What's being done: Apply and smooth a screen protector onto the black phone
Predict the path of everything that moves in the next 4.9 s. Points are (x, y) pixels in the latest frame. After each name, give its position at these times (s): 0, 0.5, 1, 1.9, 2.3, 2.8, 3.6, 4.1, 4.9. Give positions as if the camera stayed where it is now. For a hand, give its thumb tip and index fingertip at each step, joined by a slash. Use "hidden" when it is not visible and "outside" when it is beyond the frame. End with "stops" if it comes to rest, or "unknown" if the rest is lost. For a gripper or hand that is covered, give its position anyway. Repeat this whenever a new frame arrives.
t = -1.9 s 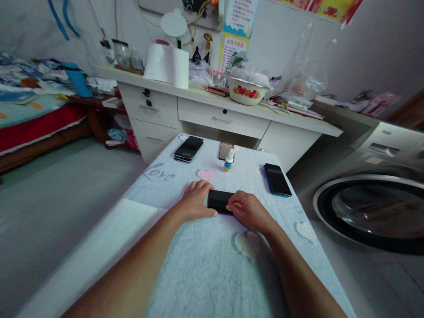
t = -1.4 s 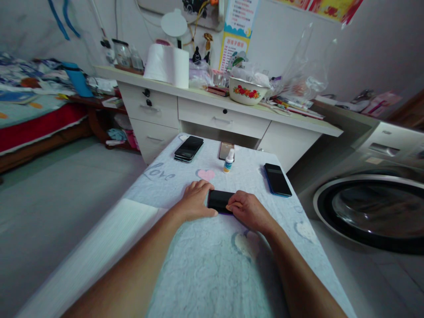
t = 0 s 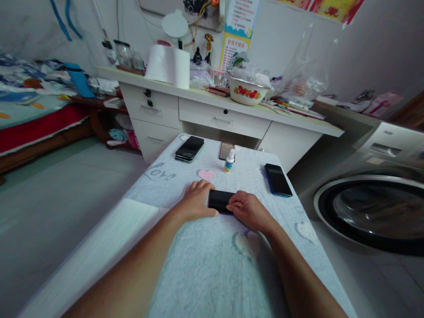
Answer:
right hand: (230, 207)/(229, 208) (230, 207)/(228, 208) (230, 207)/(229, 208) (231, 206)/(230, 208) (235, 202)/(234, 204) (242, 196)/(241, 198) (240, 194)/(237, 197) (234, 204)/(229, 207) (232, 204)/(229, 207)

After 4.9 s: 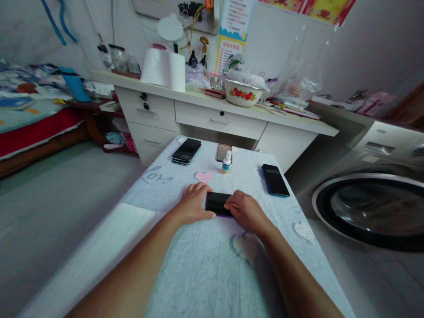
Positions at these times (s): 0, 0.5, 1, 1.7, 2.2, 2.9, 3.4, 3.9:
right hand: (229, 205)/(226, 210) (236, 195)/(234, 198) (234, 194)/(232, 197) (229, 205)/(225, 209) (229, 213)/(224, 217) (229, 211)/(225, 214) (228, 202)/(227, 205) (228, 199)/(227, 201)

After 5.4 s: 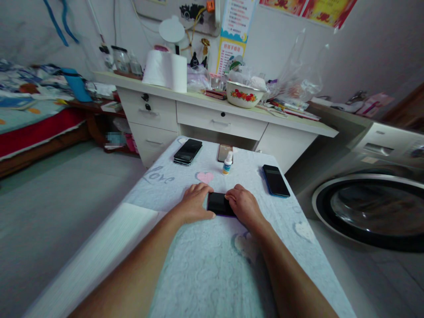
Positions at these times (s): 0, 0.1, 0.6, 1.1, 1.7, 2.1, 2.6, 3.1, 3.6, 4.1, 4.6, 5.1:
right hand: (229, 196)/(226, 199) (228, 197)/(225, 200) (224, 204)/(222, 208) (222, 206)/(220, 208) (222, 205)/(220, 207) (222, 204)/(220, 207) (229, 197)/(228, 200) (230, 194)/(229, 197) (224, 194)/(222, 197) (220, 199)/(218, 202) (218, 207)/(215, 210) (219, 213)/(214, 215)

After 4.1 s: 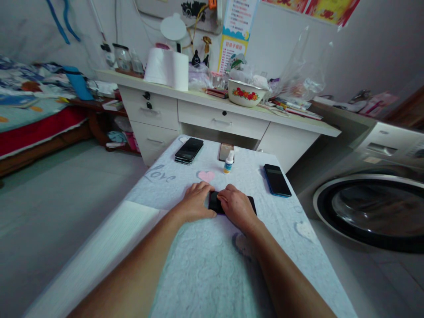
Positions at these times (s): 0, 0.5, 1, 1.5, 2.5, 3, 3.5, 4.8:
right hand: (222, 198)/(219, 201) (219, 206)/(216, 209) (221, 212)/(216, 214) (222, 213)/(218, 216) (221, 204)/(220, 206) stops

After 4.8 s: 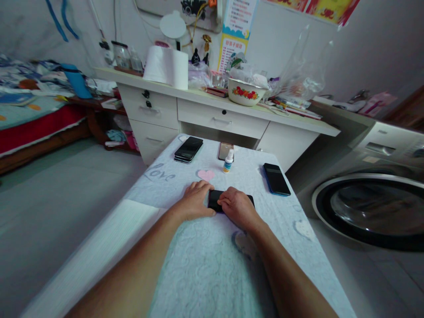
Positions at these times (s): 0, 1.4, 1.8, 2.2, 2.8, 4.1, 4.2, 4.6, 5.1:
right hand: (222, 202)/(220, 203) (219, 195)/(216, 197) (217, 204)/(214, 207) (220, 210)/(216, 213) (218, 207)/(217, 208) (222, 196)/(221, 197) (222, 196)/(221, 197) (221, 195)/(219, 196) (218, 193)/(217, 196)

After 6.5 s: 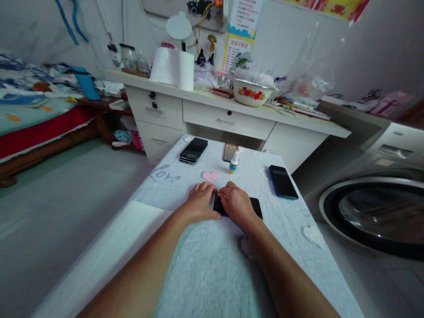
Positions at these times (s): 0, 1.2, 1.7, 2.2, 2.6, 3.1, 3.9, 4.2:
right hand: (222, 195)/(220, 197) (219, 195)/(215, 196) (219, 206)/(213, 210) (218, 195)/(214, 196) (222, 193)/(220, 196) (219, 194)/(215, 195) (218, 211)/(213, 215) (221, 214)/(215, 218)

